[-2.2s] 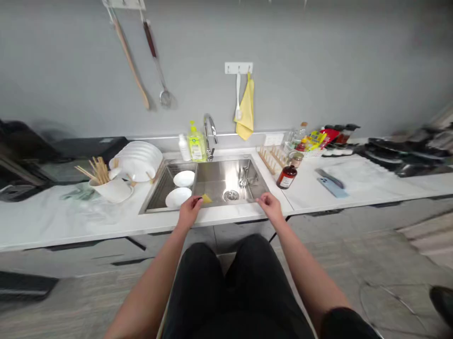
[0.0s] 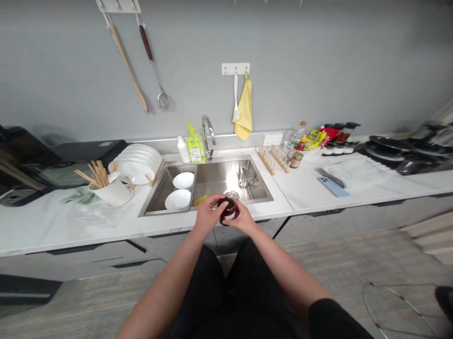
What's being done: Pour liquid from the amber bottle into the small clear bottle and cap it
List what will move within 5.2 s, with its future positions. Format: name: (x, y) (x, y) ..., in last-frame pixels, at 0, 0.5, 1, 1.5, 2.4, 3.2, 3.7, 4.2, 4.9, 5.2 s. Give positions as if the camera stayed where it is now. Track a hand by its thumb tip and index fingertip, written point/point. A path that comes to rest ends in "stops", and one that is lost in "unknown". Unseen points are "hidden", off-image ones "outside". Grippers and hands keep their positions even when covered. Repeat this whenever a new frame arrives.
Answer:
amber bottle: (227, 211) (229, 209) (228, 209) (227, 208) (228, 210) (203, 213) (118, 222) (119, 216) stops
black bottle cap: (226, 204) (226, 202) (227, 201) (226, 200) (224, 200) (201, 206) (109, 215) (106, 208) stops
left hand: (226, 202)/(225, 199) (227, 201)/(229, 199) (226, 201)/(231, 199) (231, 204)/(231, 193) (230, 202)/(227, 190) (211, 217)/(199, 202) (130, 219)/(107, 219) (137, 212)/(110, 209) (183, 203)/(178, 217) (155, 209)/(158, 210)
right hand: (222, 223)/(225, 201) (222, 221)/(225, 199) (223, 221)/(225, 199) (222, 220)/(226, 199) (223, 220)/(225, 199) (222, 225)/(224, 200) (224, 221)/(223, 208) (225, 217)/(224, 209) (251, 198)/(256, 202) (253, 200)/(264, 205)

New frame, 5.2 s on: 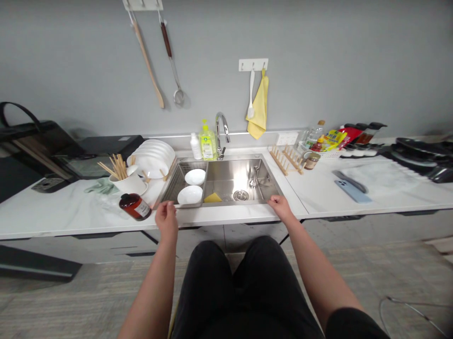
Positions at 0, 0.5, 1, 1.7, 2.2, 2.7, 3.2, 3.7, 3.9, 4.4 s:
amber bottle: (136, 207) (133, 206) (208, 203) (239, 203) (240, 206) (237, 205) (240, 205) (236, 204) stops
black bottle cap: (125, 200) (125, 200) (205, 196) (239, 195) (237, 194) (235, 196) (238, 194) (218, 200) (209, 203) (220, 203)
left hand: (169, 202)/(172, 203) (145, 202)/(119, 202) (214, 208)/(202, 192) (238, 194)/(239, 185) (246, 195)/(237, 192) (243, 195)/(243, 190) (245, 196)/(243, 186) (225, 188)/(225, 185) (210, 198)/(209, 202) (231, 209)/(226, 198)
right hand: (266, 199)/(277, 205) (265, 198)/(277, 204) (260, 205)/(266, 208) (233, 217)/(234, 197) (233, 217)/(235, 202) stops

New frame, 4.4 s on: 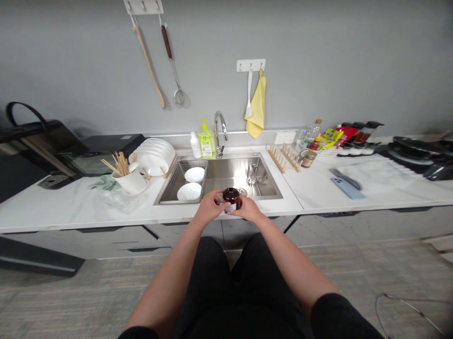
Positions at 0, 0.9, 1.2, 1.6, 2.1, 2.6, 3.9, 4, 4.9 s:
amber bottle: (231, 201) (173, 182) (149, 184) (143, 186) stops
black bottle cap: (217, 199) hidden hidden hidden hidden hidden (148, 203) stops
small clear bottle: hidden hidden hidden hidden hidden (125, 202) (125, 202) (118, 205) (230, 222)
left hand: (228, 204)/(224, 194) (181, 182)/(170, 179) (158, 183)/(146, 183) (152, 185)/(139, 189) (146, 197)/(152, 193) (230, 203)/(233, 193) (127, 206)/(109, 208) (128, 205)/(103, 206) (222, 231)/(224, 207)
right hand: (227, 214)/(231, 198) (234, 201)/(235, 186) (238, 196)/(237, 185) (237, 198)/(237, 186) (236, 197)/(235, 190) (226, 200)/(224, 198) (237, 194)/(239, 197) (237, 195)/(239, 197) (229, 238)/(227, 213)

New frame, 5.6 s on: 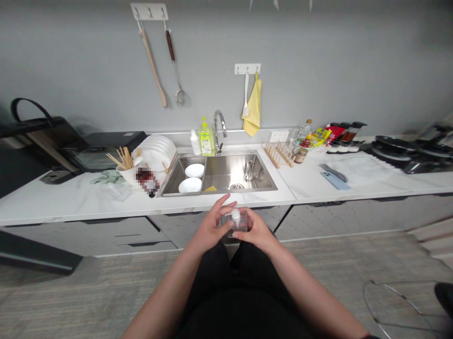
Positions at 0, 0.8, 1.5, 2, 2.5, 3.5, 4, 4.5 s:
amber bottle: (148, 181) (148, 181) (148, 181) (148, 181) (148, 181) (148, 181) (148, 181) (166, 177)
small clear bottle: (236, 222) (239, 225) (238, 224) (237, 224) (234, 224) (236, 204) (242, 201) (249, 200)
white pump cap: (236, 215) (235, 216) (223, 210) (226, 205) (216, 218) hidden hidden hidden
left hand: (238, 222)/(233, 195) (238, 223)/(232, 199) (237, 211)/(231, 194) (234, 203)/(237, 201) (222, 218)/(224, 214) (139, 198)/(133, 202) (141, 189)/(127, 186) unknown
right hand: (230, 236)/(233, 214) (231, 240)/(234, 217) (231, 239)/(233, 215) (229, 236)/(232, 216) (228, 237)/(231, 217) (232, 213)/(235, 200) (239, 209)/(242, 196) (247, 208)/(248, 194)

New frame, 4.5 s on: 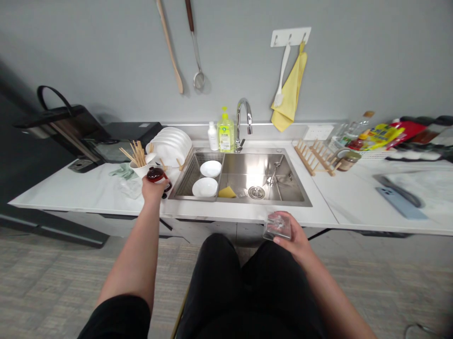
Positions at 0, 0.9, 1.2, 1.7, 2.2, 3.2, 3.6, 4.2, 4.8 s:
amber bottle: (178, 179) (218, 175) (240, 173) (243, 164) (242, 165) (243, 167) stops
small clear bottle: (277, 228) (284, 195) (273, 174) (260, 167) (258, 168) (258, 170) stops
right hand: (274, 238)/(276, 216) (279, 205)/(283, 189) (269, 182)/(271, 170) (258, 173)/(259, 164) (255, 175)/(257, 166) (255, 176)/(256, 167) (255, 177)/(256, 168) stops

